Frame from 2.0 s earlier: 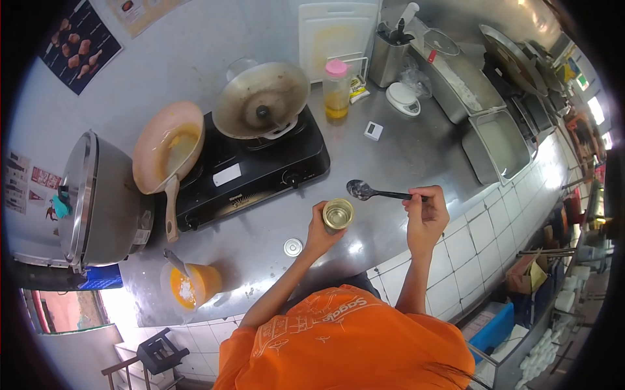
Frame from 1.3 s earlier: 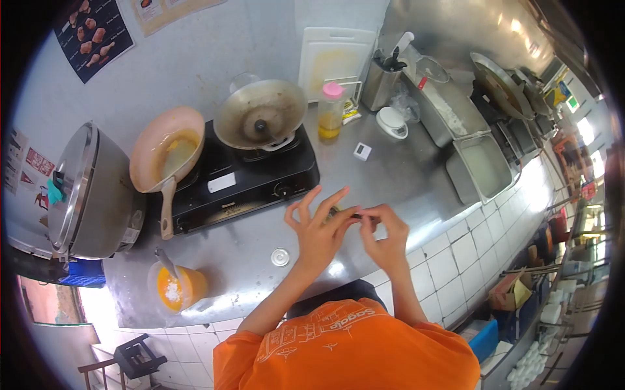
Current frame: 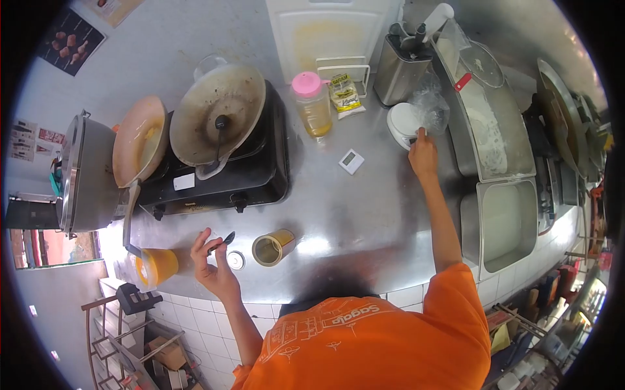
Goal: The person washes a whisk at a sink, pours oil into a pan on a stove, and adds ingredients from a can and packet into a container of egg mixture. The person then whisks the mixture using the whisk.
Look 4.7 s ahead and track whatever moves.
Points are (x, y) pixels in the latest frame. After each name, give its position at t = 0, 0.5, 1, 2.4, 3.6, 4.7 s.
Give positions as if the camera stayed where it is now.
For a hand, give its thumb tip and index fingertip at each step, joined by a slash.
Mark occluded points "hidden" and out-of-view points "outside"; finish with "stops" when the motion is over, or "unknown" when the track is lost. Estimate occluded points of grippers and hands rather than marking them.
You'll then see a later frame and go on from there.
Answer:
tin can with red and yellow label: (272, 248) (272, 248) (272, 248) (272, 248) (359, 253) (377, 250)
black plastic spoon: (221, 244) (191, 276) (172, 298) (165, 288) (187, 281) (199, 273)
round gold can lid: (235, 260) (235, 260) (235, 260) (238, 283) (357, 248) (383, 246)
white digital kitchen scale: (406, 125) (404, 127) (391, 187) (368, 244) stops
left hand: (222, 245)/(220, 241) (194, 278)/(189, 276) (174, 299)/(168, 297) (160, 290)/(162, 281) (183, 283)/(184, 273) (195, 274)/(194, 264)
right hand: (415, 145)/(419, 131) (391, 133)/(402, 105) (380, 187)/(399, 156) (245, 297)/(239, 292) (338, 270)/(386, 243) (385, 290)/(429, 269)

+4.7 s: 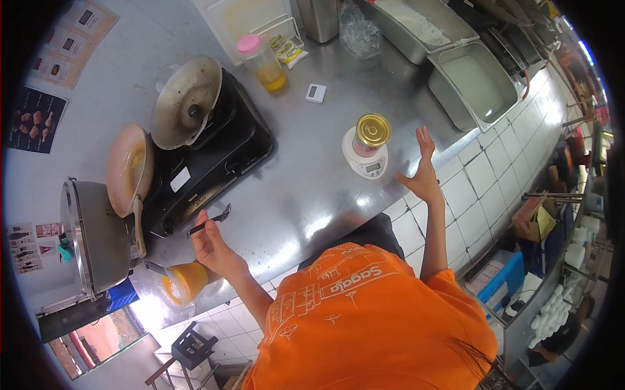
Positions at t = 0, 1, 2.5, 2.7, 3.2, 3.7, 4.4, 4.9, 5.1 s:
tin can with red and yellow label: (370, 136) (310, 128) (296, 133) (292, 124) (276, 88) stops
black plastic spoon: (212, 220) (229, 223) hidden hidden hidden hidden hidden hidden hidden
round gold can lid: (373, 130) (305, 125) (294, 126) (289, 117) (271, 78) stops
white digital kitchen scale: (365, 155) (365, 155) (365, 155) (365, 155) (365, 152) (364, 153) (365, 152) (333, 63) (328, 62)
left hand: (208, 220)/(205, 216) (216, 214)/(211, 208) (313, 151)/(275, 129) (312, 131)/(285, 120) (294, 104)/(261, 98) (357, 147)/(344, 131) (346, 148)/(338, 136) (284, 231)/(282, 223) (249, 281)/(245, 275)
right hand: (401, 174)/(425, 127) (309, 146)/(314, 96) (317, 141)/(311, 112) (370, 138)/(371, 111) (380, 170)/(381, 127) (376, 174)/(376, 128) (366, 177)/(363, 138) (326, 85)/(323, 55) (302, 104)/(303, 79)

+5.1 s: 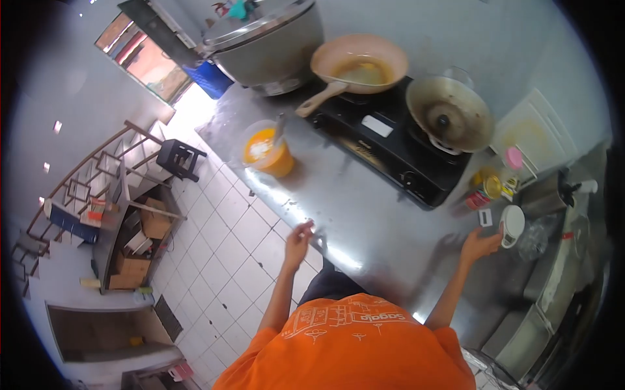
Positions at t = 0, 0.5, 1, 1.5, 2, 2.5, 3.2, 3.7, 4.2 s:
metal whisk: (279, 129) (279, 129) (280, 129) (276, 131) (269, 127) (274, 132) (290, 132) (293, 121) hidden
yellow and white salt packet: (510, 187) (510, 187) (510, 187) (510, 187) (517, 180) (526, 207) (255, 128) (247, 129) (244, 127)
left hand: (309, 229)/(310, 222) (239, 159)/(235, 154) (240, 167)/(240, 166) (231, 165)/(231, 163) (232, 160)/(235, 161) (232, 162)/(237, 162) (239, 168)/(248, 166) (238, 164)/(248, 165) (237, 163)/(246, 169)
right hand: (481, 227)/(502, 221) (288, 164)/(287, 154) (416, 221)/(422, 218) (510, 206)/(520, 209) (507, 176)/(526, 182) (516, 212)/(544, 205) (255, 136)/(267, 114) (253, 144)/(250, 114) (257, 131)/(244, 113)

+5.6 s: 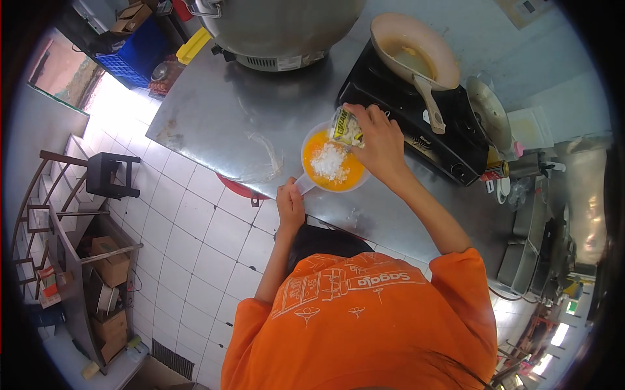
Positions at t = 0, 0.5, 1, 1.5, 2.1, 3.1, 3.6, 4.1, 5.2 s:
tin can with red and yellow label: (494, 172) (494, 172) (494, 172) (494, 172) (494, 172) (494, 172) (494, 172) (494, 172) (495, 198)
round gold can lid: (505, 169) (505, 169) (505, 169) (505, 169) (505, 169) (505, 169) (505, 169) (505, 169) (501, 197)
metal whisk: hidden (373, 122) (372, 122) (374, 120) (372, 122) (361, 131) (371, 129) (366, 129) (367, 133)
yellow and white salt packet: (348, 129) (367, 147) (357, 143) (369, 144) (370, 145) (500, 208) (502, 162) (499, 161) hidden
crumpled clear plastic bag: (518, 194) (518, 194) (518, 194) (518, 194) (518, 194) (518, 194) (518, 194) (521, 190) (509, 205)
left hand: (294, 185)/(294, 176) (288, 186)/(296, 182) (287, 185)/(298, 186) (286, 185)/(297, 185) (282, 184)/(297, 186) (268, 194)/(260, 180) (288, 181)/(268, 175) (279, 185)/(261, 179) (213, 274)/(215, 266)
right hand: (357, 144)/(350, 108) (387, 158)/(381, 129) (380, 153)/(371, 130) (380, 156)/(384, 127) (386, 153)/(390, 129) (514, 202)/(515, 200) (510, 156)/(510, 167) (512, 196)/(521, 199) (487, 183)/(502, 204)

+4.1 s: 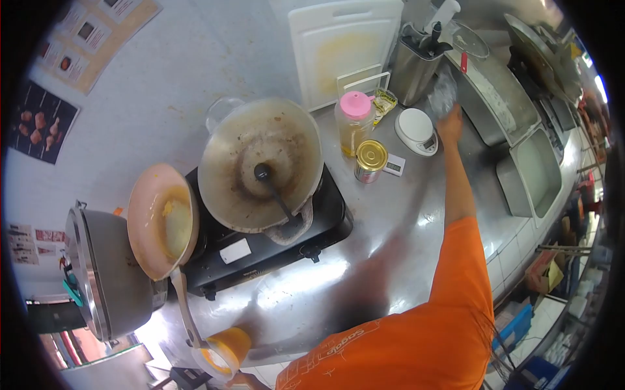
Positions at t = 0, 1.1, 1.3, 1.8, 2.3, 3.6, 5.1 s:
tin can with red and yellow label: (369, 162) (391, 214) (364, 328) outside (127, 360) (127, 300) hidden
round gold can lid: (371, 155) (396, 209) (379, 333) outside (122, 358) (124, 302) hidden
crumpled clear plastic bag: (443, 95) (415, 212) (407, 355) outside (112, 351) (120, 292) hidden
thin clear plastic wrapper strip: (208, 358) (208, 358) (208, 358) (199, 354) (146, 373) hidden hidden
left hand: (217, 380)/(219, 369) outside outside (208, 358)/(206, 355) (141, 373)/(142, 371) (114, 321)/(118, 320) (152, 366)/(159, 366)
right hand: (441, 118)/(455, 105) (355, 220)/(408, 212) (336, 324)/(398, 345) outside (131, 367)/(116, 352) (128, 299)/(119, 296) (190, 389)/(199, 385)

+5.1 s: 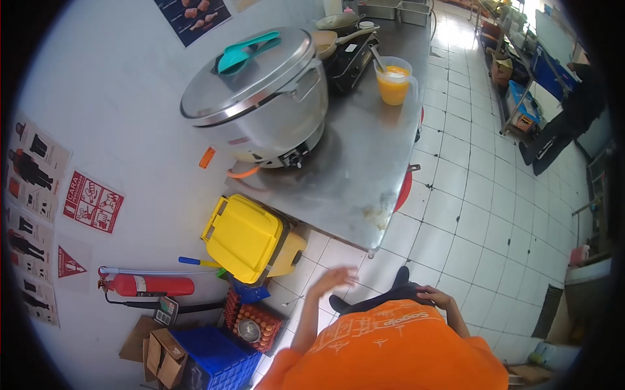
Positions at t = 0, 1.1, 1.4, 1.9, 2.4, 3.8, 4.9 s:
plastic measuring jug of egg mixture: (394, 83) (394, 83) (391, 82) (438, 104) (547, 235) hidden hidden
metal whisk: (378, 58) (378, 58) (381, 59) (468, 88) (567, 256) hidden hidden
left hand: (348, 272)/(356, 270) (421, 101)/(412, 96) (412, 86)/(414, 92) (430, 87)/(432, 102) (556, 202)/(552, 212) unknown
right hand: (419, 294)/(418, 287) (385, 50)/(384, 45) (375, 59)/(375, 59) (466, 81)/(467, 87) (581, 247)/(580, 257) unknown

